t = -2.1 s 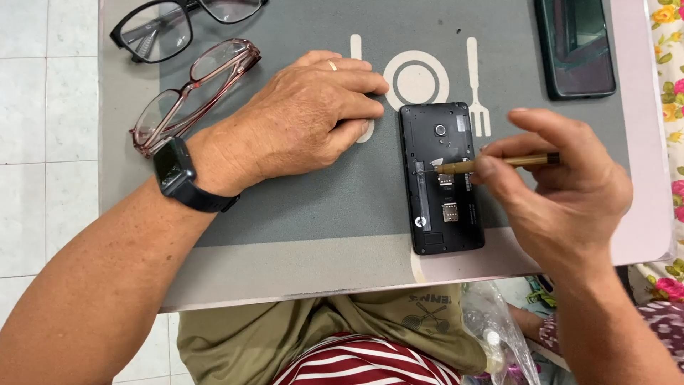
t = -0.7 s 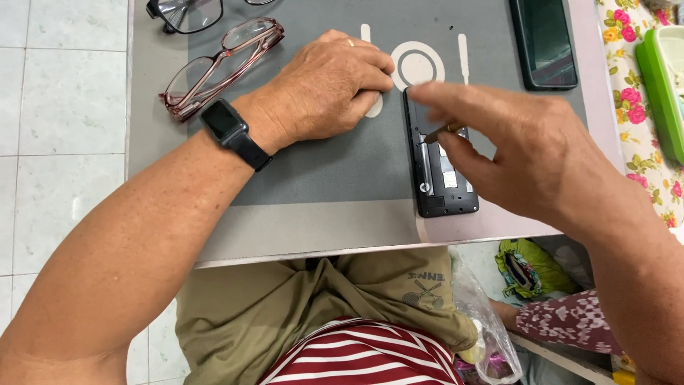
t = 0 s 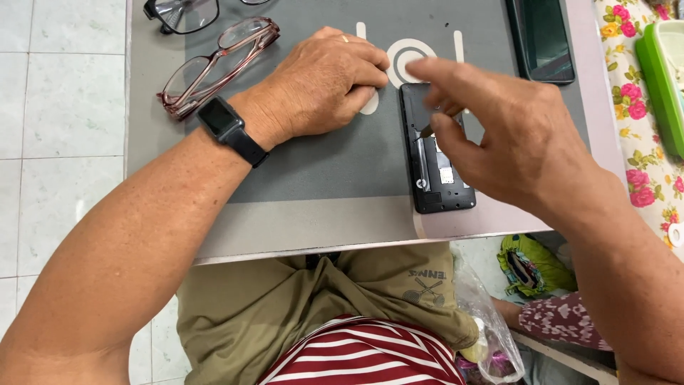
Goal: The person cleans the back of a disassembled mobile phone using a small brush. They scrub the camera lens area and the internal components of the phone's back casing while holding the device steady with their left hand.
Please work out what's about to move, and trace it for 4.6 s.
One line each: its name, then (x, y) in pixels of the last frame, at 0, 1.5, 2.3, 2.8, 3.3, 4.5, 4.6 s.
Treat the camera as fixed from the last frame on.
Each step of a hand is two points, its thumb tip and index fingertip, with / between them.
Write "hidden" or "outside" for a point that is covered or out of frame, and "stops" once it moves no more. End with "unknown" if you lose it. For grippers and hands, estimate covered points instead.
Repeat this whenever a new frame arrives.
left hand: (366, 83)/(372, 98) (367, 109)/(394, 118) (398, 117)/(402, 104) (395, 113)/(401, 110) (391, 118)/(394, 113) (389, 116)/(393, 114) (386, 113)/(389, 115)
right hand: (446, 114)/(415, 70) (441, 101)/(412, 80) (442, 120)/(417, 81) (447, 116)/(413, 94) (424, 121)/(407, 90) (444, 109)/(416, 92) (424, 103)/(430, 97)

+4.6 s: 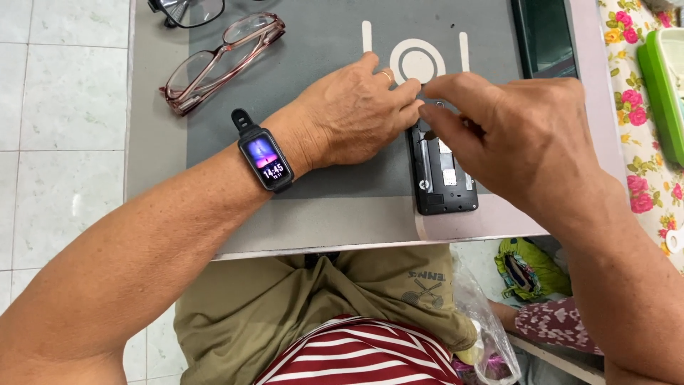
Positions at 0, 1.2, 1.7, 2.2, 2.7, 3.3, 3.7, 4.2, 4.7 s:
left hand: (388, 113)/(391, 115) (393, 113)/(399, 112) (390, 113)/(398, 113) (394, 113)/(395, 113) (395, 116)/(396, 114) (392, 113)/(386, 126) (391, 112)/(399, 111) stops
right hand: (428, 103)/(433, 97) (442, 122)/(416, 98) (456, 110)/(415, 94) (430, 115)/(429, 84) (425, 114)/(417, 88) (455, 123)/(414, 108) (452, 107)/(430, 88) (454, 124)/(423, 81) (444, 105)/(433, 89)

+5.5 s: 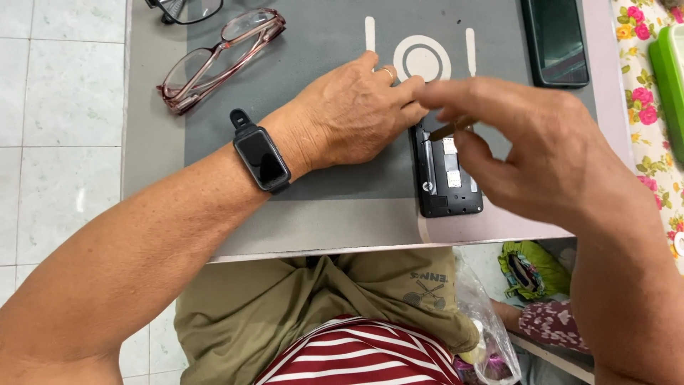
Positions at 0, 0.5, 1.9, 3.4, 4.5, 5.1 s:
small gold-handled tool: (453, 127) (469, 120) (473, 117) (429, 109) (422, 104) (424, 106)
left hand: (393, 113)/(412, 106) (394, 111)/(405, 109) (397, 112)/(406, 109) outside outside outside
right hand: (474, 133)/(421, 97) (449, 119)/(438, 83) (450, 115)/(445, 81) (452, 104)/(395, 58) (446, 87)/(410, 50) (438, 91)/(417, 84)

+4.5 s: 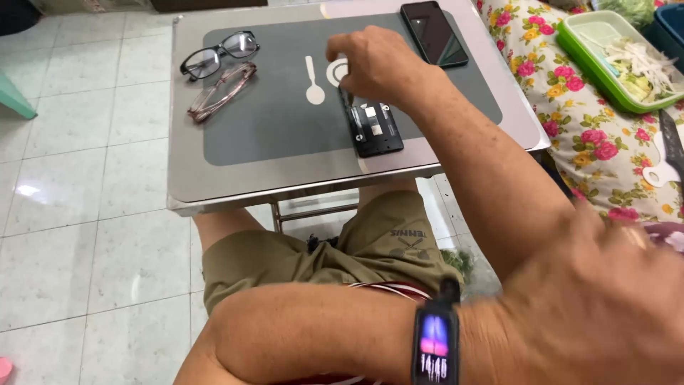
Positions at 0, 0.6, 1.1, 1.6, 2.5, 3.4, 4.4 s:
small gold-handled tool: (351, 90) (354, 92) (353, 89) (357, 81) (353, 46) (357, 77) (356, 65)
black phone with back cover removed: (370, 120) (370, 120) (370, 120) (370, 120) (364, 81) (362, 89) (358, 83)
left hand: (666, 296)/(645, 291) (647, 353)/(653, 360) (645, 317)/(632, 303) (326, 138)/(312, 152) (378, 128)/(336, 75) (364, 94)/(347, 69) (345, 81)/(334, 60)
right hand: (359, 74)/(333, 60) (358, 80)/(346, 80) (350, 73)/(340, 67) (361, 74)/(337, 62) (354, 46)/(332, 39) (369, 87)/(354, 83) (346, 67)/(336, 52)

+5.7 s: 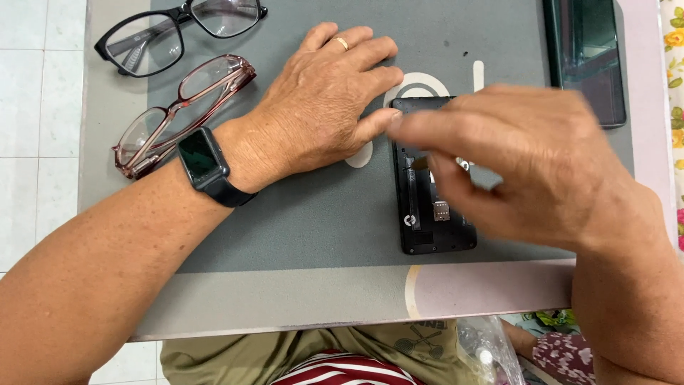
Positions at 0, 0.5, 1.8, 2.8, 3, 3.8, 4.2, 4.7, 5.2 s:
small gold-handled tool: (430, 161) (428, 160) (428, 162) (445, 157) (438, 160) (423, 164) (427, 163) stops
left hand: (396, 118)/(394, 85) (395, 120)/(392, 87) (396, 119)/(394, 87) (399, 101)/(393, 98) (396, 102)/(398, 87) (389, 104)/(387, 92) (386, 93)/(364, 107) (386, 95)/(358, 105) (388, 95)/(400, 83)
right hand: (442, 139)/(401, 133) (429, 146)/(406, 143) (443, 126)/(411, 130) (446, 120)/(424, 126) (468, 139)/(425, 145) (430, 124)/(430, 147) (425, 147)/(406, 142) (448, 161)/(406, 154) (442, 155)/(411, 149)

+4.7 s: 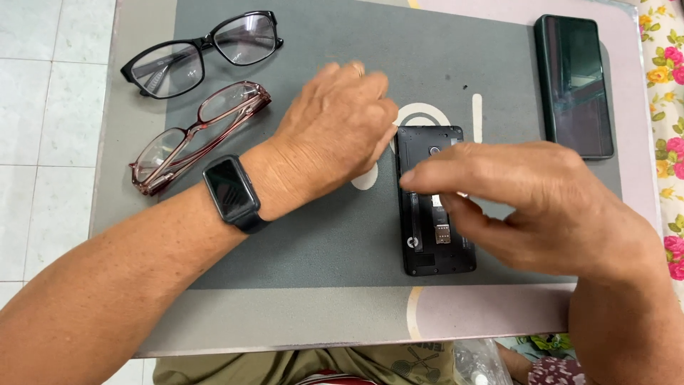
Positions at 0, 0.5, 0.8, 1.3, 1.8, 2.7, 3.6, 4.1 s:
small gold-handled tool: (438, 192) (435, 192) (440, 191) (449, 188) (445, 189) (437, 190) (455, 182) hidden
left hand: (391, 123)/(364, 131) (394, 124)/(405, 113) (391, 134)/(411, 123) (383, 154)/(422, 130) (391, 147)/(414, 126) stops
right hand: (452, 189)/(413, 183) (446, 184)/(418, 178) (451, 181)/(409, 180) (441, 175)/(431, 173) (454, 161)/(432, 190) (459, 168)/(420, 166) (428, 174)/(431, 159) (445, 183)/(400, 180)

